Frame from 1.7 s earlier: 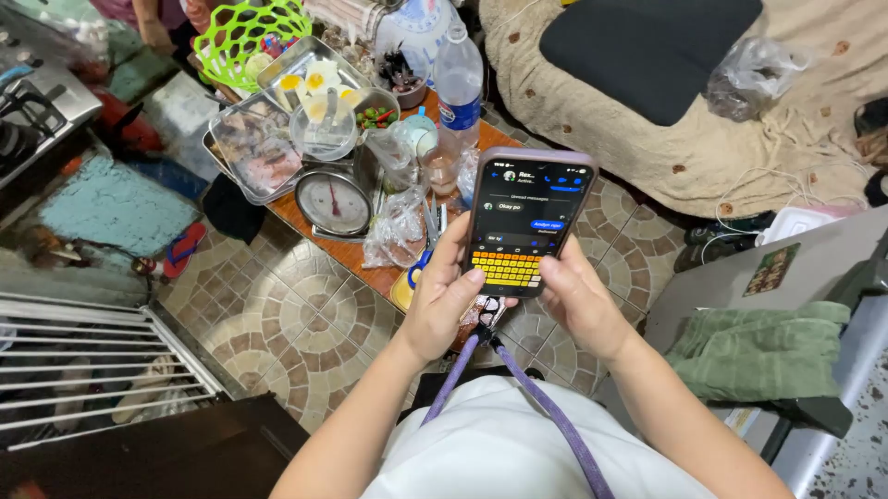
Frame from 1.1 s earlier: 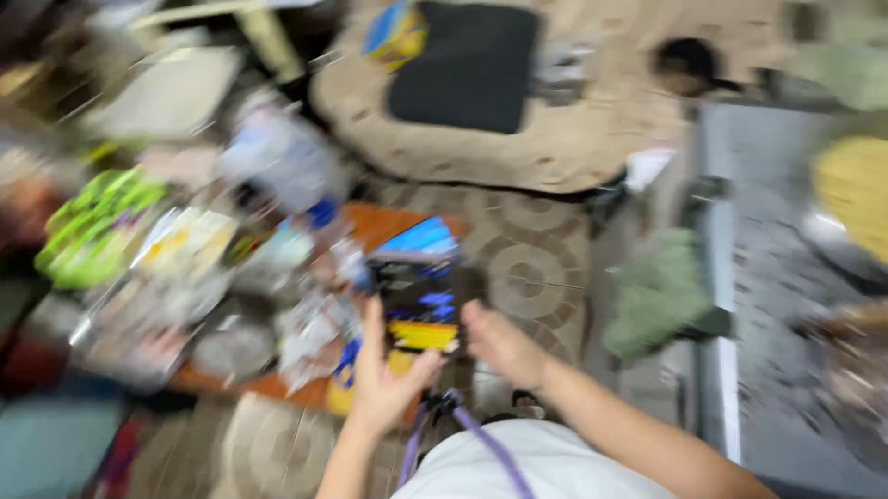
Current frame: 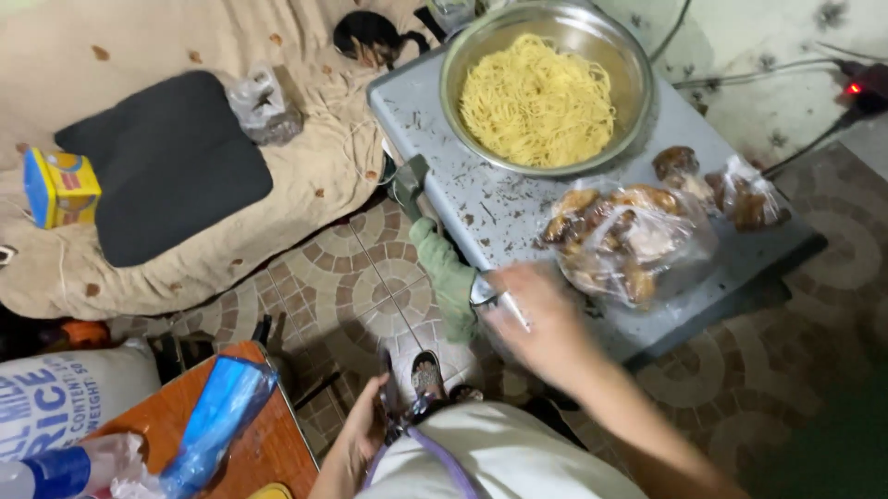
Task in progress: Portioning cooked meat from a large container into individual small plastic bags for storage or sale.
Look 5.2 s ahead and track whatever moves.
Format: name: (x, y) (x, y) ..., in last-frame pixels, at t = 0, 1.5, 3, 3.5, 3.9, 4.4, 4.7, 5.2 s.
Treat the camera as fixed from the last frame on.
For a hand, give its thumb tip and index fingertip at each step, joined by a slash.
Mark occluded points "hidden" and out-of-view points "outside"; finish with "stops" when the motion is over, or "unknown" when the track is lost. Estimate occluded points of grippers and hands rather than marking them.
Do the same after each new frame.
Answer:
left hand: (387, 370)/(405, 388) (348, 438)/(339, 430) outside outside outside outside outside outside
right hand: (501, 309)/(497, 270) (405, 183)/(408, 169) outside outside outside outside outside outside

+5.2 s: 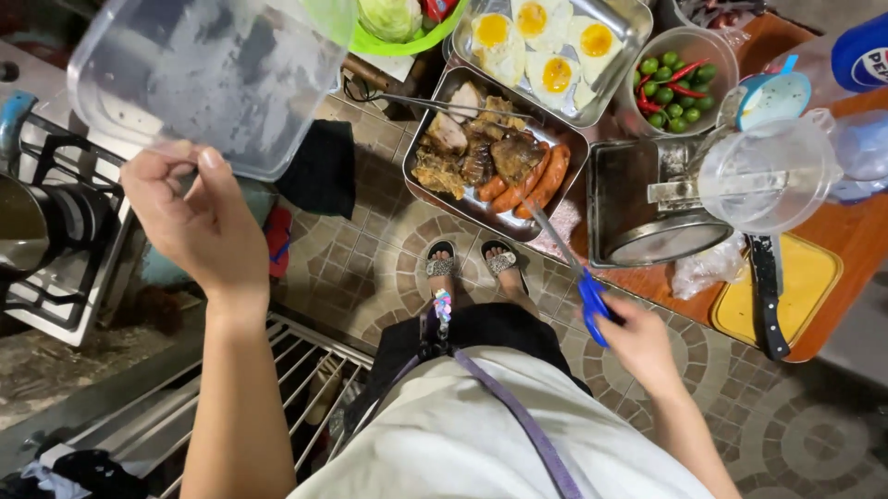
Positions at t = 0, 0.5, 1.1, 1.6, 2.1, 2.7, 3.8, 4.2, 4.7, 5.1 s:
clear plastic lid: (208, 76) (228, 93) (213, 102) (228, 104) (196, 119) (203, 109) (246, 97) (248, 105) stops
blue-handled scissors: (577, 274) (555, 193) (552, 185) (556, 157) (577, 159) (599, 183) (553, 276) (555, 282) (559, 272) (562, 281)
dark glazed meat piece: (516, 155) (516, 155) (516, 155) (514, 162) (530, 178) (534, 186) (547, 186) (541, 190) (543, 183) (501, 207)
left hand: (199, 154)/(195, 152) (213, 174)/(201, 173) (210, 178)/(198, 180) (220, 178)/(208, 178) (198, 193)/(187, 198) (202, 182)/(189, 186) (233, 169)/(219, 169) (234, 181)/(218, 178) stops
right hand: (587, 313)/(581, 305) (561, 232)/(582, 221) (568, 222)/(583, 216) (597, 184)/(610, 175) (627, 175)/(633, 193) (602, 229)/(661, 196) (558, 301)/(540, 323) (550, 309)/(543, 319) (556, 294)/(548, 311) (577, 318)/(572, 319)

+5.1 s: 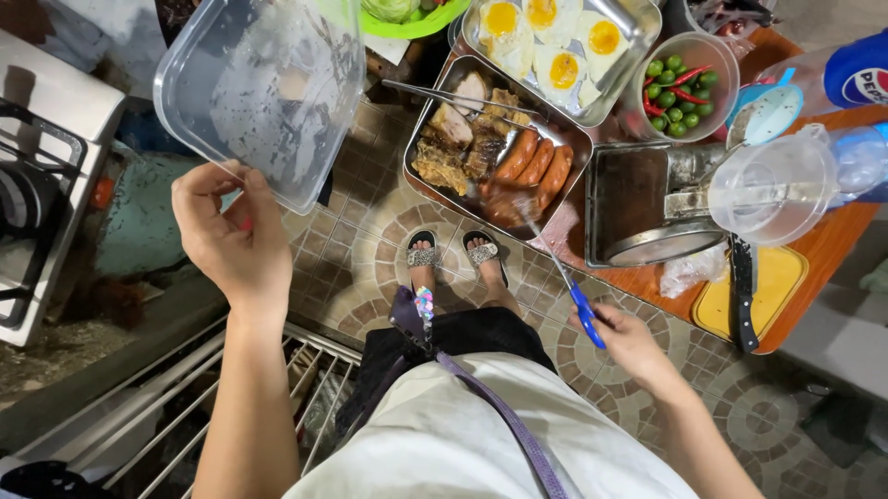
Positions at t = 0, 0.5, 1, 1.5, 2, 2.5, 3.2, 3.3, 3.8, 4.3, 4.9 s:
clear plastic lid: (264, 94) (254, 94) (268, 86) (271, 86) (258, 95) (237, 102) (225, 110) (229, 109) (247, 101) (489, 132) (519, 159)
blue-handled scissors: (569, 281) (573, 264) (588, 253) (537, 204) (544, 217) (569, 218) (523, 188) (524, 189) (533, 195) (592, 317) (695, 396)
browned meat piece: (484, 154) (484, 154) (484, 154) (484, 154) (497, 142) (490, 135) (490, 135) (490, 135) (490, 135) hidden hidden
left hand: (244, 176)/(231, 168) (233, 178)/(220, 169) (240, 172)/(225, 164) (241, 171)/(226, 167) (237, 179)/(222, 173) (223, 185)/(210, 181) (222, 189)/(209, 187) (221, 190)/(206, 186) (235, 187)/(220, 183) (480, 179)/(511, 183) (494, 227)/(504, 211)
right hand: (584, 319)/(576, 319) (590, 311)/(594, 289) (583, 306)/(603, 285) (533, 247)/(552, 241) (550, 240)/(551, 260) (565, 275)/(596, 247) (535, 228)/(536, 217) (543, 227)/(538, 219) (543, 243)/(563, 219) (594, 341)/(581, 324) (672, 423)/(668, 408)

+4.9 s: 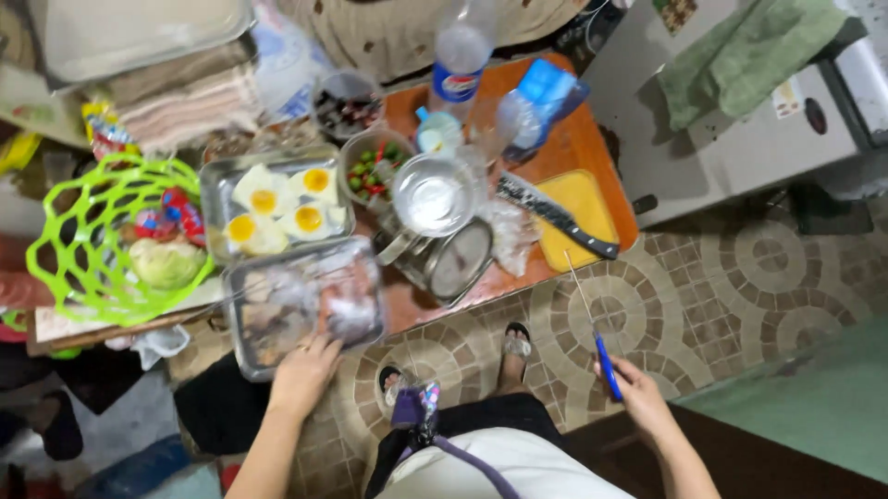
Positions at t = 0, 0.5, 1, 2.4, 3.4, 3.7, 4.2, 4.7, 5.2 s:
clear plastic lid: (305, 305) (340, 309) hidden hidden hidden hidden hidden hidden hidden
blue-handled scissors: (595, 333) (573, 215) (589, 185) hidden hidden hidden (609, 166) stops
left hand: (341, 356)/(338, 340) (400, 342)/(394, 346) (624, 285)/(624, 273) outside outside outside outside outside outside
right hand: (597, 369)/(593, 359) (592, 229)/(596, 220) (617, 218)/(614, 199) outside outside outside outside outside outside

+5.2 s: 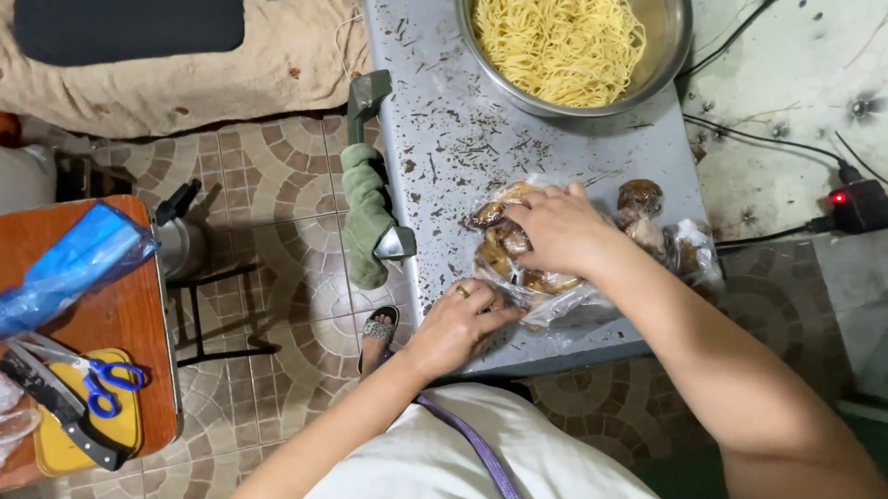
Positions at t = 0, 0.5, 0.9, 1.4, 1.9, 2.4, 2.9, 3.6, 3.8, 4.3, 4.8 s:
small wrapped meat packet: (524, 238) (637, 173) (647, 172) (623, 159) stops
small wrapped meat packet: (499, 207) (499, 207) (499, 207) (488, 218) (512, 193) (602, 166) (567, 156) stops
small wrapped meat packet: hidden hidden hidden hidden (569, 224) (569, 224) (562, 219) (599, 238) (689, 162) (610, 191) (579, 196)
left hand: (504, 325)/(520, 317) (529, 328)/(521, 325) (534, 331)/(536, 322) (535, 330)/(537, 319) (530, 319)/(531, 311) (541, 335)/(547, 327) (537, 333)/(536, 329) (518, 339)/(522, 336) (519, 343)/(521, 339) (517, 352)/(517, 347) (510, 364)/(506, 358)
right hand: (523, 267)/(507, 217) (681, 151)/(657, 132) (666, 127)/(687, 149) (506, 222)/(468, 203) (509, 188)/(514, 174) (635, 154)/(638, 165) (573, 245)/(558, 199) (636, 248)/(661, 205) (750, 143)/(800, 117) (625, 206)/(646, 192) (518, 317)/(536, 283)

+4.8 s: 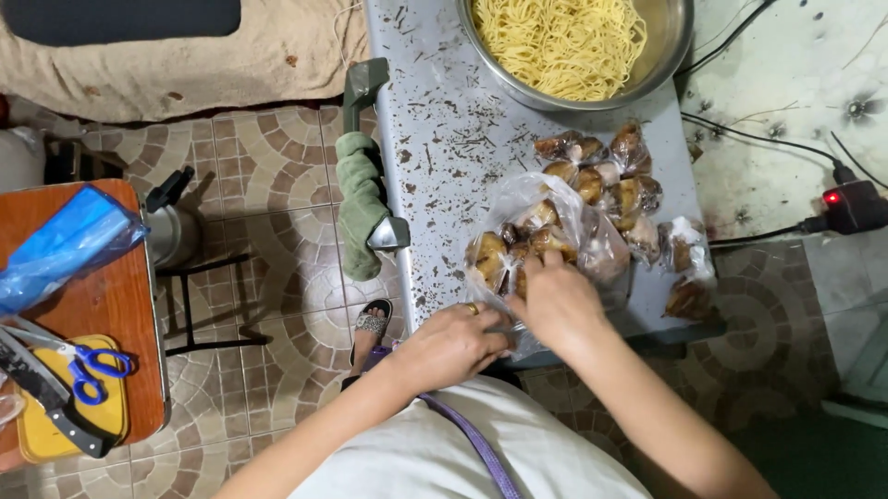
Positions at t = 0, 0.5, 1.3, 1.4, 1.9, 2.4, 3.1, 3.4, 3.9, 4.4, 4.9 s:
large clear plastic bag of meat: (547, 252) (547, 255) (552, 263) (548, 265) (494, 287) (485, 276) (476, 280) (484, 273) (480, 284) (480, 278) (480, 276)
small wrapped meat packet: (508, 268) (520, 272) (628, 167) (621, 169) stops
small wrapped meat packet: hidden hidden (546, 258) (545, 257) (511, 262) (670, 206) (586, 256) stops
small wrapped meat packet: hidden hidden hidden hidden hidden hidden (443, 269) (446, 266) (527, 261) (567, 180) (562, 186)
left hand: (501, 357)/(497, 351) (498, 356)/(491, 350) (487, 322)/(502, 321) (484, 315)/(499, 317) (419, 298)/(429, 308) (439, 341)/(456, 322) (425, 349)/(427, 344) (425, 346)/(430, 340) (413, 350)/(418, 345) stops
right hand: (510, 309)/(529, 276) (521, 295)/(519, 255) (620, 172)/(635, 151) (547, 240)/(533, 216) (518, 295)/(500, 240) (713, 210)/(693, 184) (451, 264)/(463, 253) (428, 300)/(443, 247) (512, 253)/(565, 228) (559, 194)/(598, 163) (464, 269)/(440, 247)

